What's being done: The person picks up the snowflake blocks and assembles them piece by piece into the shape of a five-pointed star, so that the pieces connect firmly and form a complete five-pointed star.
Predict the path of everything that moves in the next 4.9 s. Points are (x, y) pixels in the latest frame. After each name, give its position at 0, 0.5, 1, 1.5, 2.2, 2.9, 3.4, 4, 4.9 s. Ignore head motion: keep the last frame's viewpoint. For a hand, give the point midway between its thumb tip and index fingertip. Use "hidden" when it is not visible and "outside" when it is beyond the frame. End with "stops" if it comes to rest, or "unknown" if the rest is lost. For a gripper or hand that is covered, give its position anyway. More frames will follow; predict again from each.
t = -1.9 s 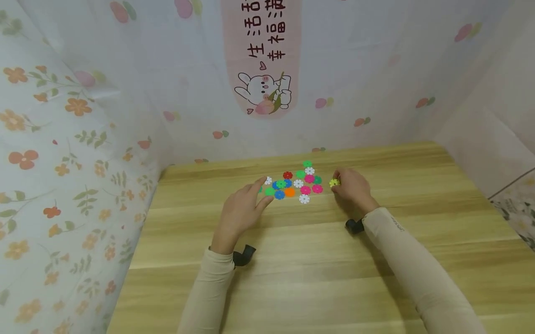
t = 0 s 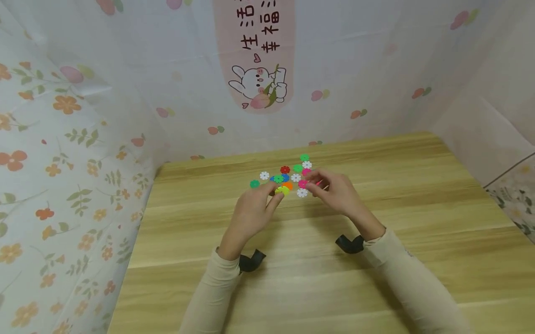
pink snowflake block: (337, 186) (337, 186) (335, 187) (336, 189) (304, 185) (298, 188) (296, 188) (297, 186) (295, 192)
right hand: (310, 184) (337, 183) (337, 187) (338, 188) (305, 187) (298, 190) (296, 189) (296, 187) (295, 194)

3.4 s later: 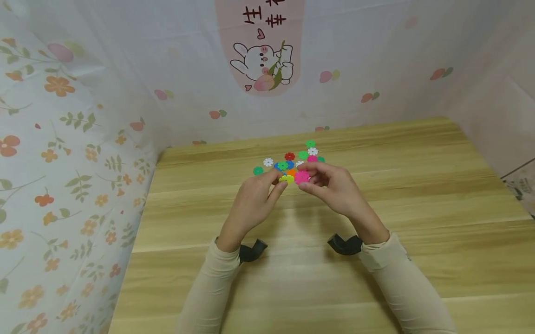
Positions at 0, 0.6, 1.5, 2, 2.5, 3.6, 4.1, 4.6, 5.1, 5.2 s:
yellow snowflake block: (287, 179) (287, 180) (288, 184) (295, 188) (297, 193) (279, 198) (282, 198) stops
pink snowflake block: (302, 177) (302, 175) (300, 182) (308, 187) (309, 194) (291, 198) (294, 199) stops
left hand: (289, 184) (290, 185) (289, 192) (297, 194) (300, 200) (284, 206) (286, 206) stops
right hand: (301, 179) (301, 176) (300, 185) (307, 190) (309, 193) (320, 164) (327, 172) (326, 176) stops

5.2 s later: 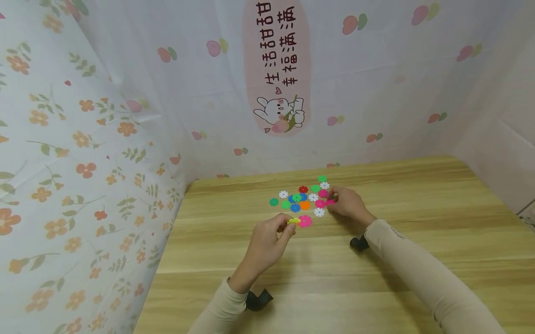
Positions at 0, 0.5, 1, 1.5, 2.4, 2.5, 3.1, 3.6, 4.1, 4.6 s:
yellow snowflake block: (294, 221) (293, 222) (294, 219) (298, 219) (302, 218) (302, 218) (304, 220) (309, 223) (313, 224) (310, 231)
pink snowflake block: (306, 222) (304, 222) (305, 220) (309, 220) (312, 223) (312, 224) (314, 227) (319, 231) (318, 233) (318, 235)
pink snowflake block: (330, 202) (330, 202) (327, 203) (323, 206) (317, 216) (316, 215) (317, 218) (321, 221) (325, 224) (317, 226)
left hand: (298, 229) (297, 229) (298, 227) (302, 227) (305, 225) (305, 225) (308, 227) (312, 229) (317, 230) (313, 230)
right hand: (332, 204) (332, 204) (327, 205) (325, 203) (318, 215) (318, 216) (317, 220) (321, 224) (324, 226) (338, 208)

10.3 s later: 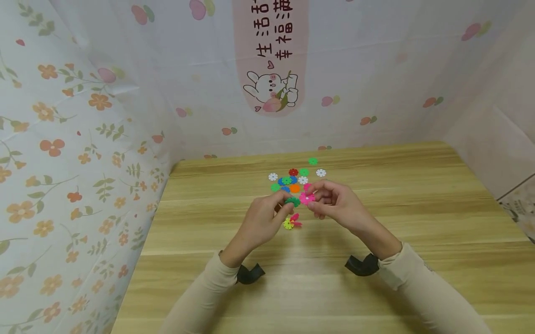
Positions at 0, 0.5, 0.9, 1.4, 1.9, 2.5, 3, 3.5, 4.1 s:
dark green snowflake block: (293, 201) (292, 201) (292, 206) (288, 204) (283, 207) (286, 211) (288, 211) stops
pink snowflake block: (307, 199) (306, 201) (304, 205) (300, 205) (295, 209) (299, 212) stops
white snowflake block: (308, 196) (308, 196) (308, 196) (308, 196) (308, 196) (308, 196) (309, 197) (316, 193) (315, 186)
left hand: (296, 207) (296, 207) (295, 211) (293, 212) (290, 215) (293, 218) (296, 218) stops
right hand: (310, 201) (306, 203) (304, 208) (300, 208) (314, 178) (311, 193) (311, 197) (316, 190) (314, 186)

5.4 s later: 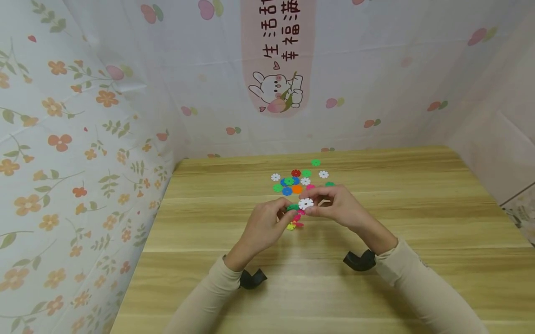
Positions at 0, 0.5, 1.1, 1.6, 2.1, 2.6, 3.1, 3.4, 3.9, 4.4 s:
dark green snowflake block: (293, 208) (292, 214) (292, 210) (296, 208) (285, 208) (283, 217) (283, 221) stops
pink snowflake block: (302, 212) (301, 222) (300, 219) (298, 217) (294, 212) (292, 218) stops
white snowflake block: (306, 203) (304, 212) (303, 208) (306, 207) (290, 205) (288, 212) (284, 212) stops
left hand: (299, 214) (297, 220) (296, 212) (302, 213) (287, 207) (286, 214) (287, 207) (286, 183) (282, 178) (281, 186)
right hand: (307, 206) (305, 214) (304, 212) (304, 211) (324, 180) (329, 179) (335, 177) (331, 172) (340, 172) (338, 181)

